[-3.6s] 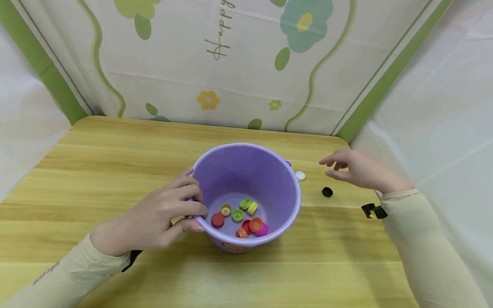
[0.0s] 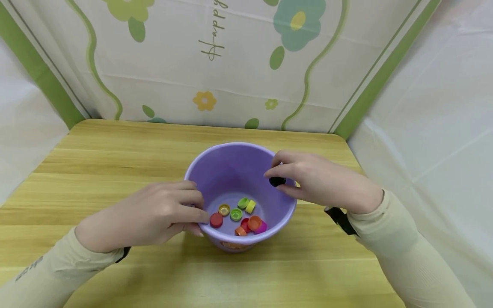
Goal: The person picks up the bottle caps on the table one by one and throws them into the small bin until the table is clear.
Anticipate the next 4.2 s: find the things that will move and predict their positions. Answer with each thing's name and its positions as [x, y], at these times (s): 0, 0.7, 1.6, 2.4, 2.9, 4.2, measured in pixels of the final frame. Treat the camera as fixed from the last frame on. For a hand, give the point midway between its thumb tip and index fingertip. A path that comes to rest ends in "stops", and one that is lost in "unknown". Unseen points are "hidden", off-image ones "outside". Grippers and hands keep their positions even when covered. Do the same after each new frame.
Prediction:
black bottle cap: [277, 181] [272, 179] [258, 216] stops
right hand: [273, 186] [267, 185] [286, 161] [301, 165] [294, 176] [296, 176]

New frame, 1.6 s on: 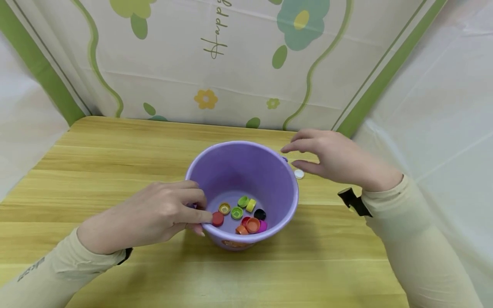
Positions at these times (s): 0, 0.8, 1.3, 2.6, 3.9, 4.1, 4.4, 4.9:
white bottle cap: [299, 174] [299, 174] [299, 174] [298, 174] [307, 150] [307, 135] [295, 129] [264, 140]
right hand: [290, 160] [303, 165] [296, 176] [297, 175] [303, 153] [302, 140] [291, 134] [258, 146]

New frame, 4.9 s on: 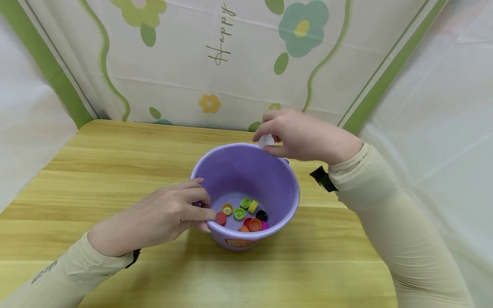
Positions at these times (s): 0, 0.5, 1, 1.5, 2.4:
white bottle cap: [266, 141] [251, 154] [243, 158] [231, 196] [231, 196]
right hand: [260, 147] [244, 160] [237, 165] [234, 166] unknown

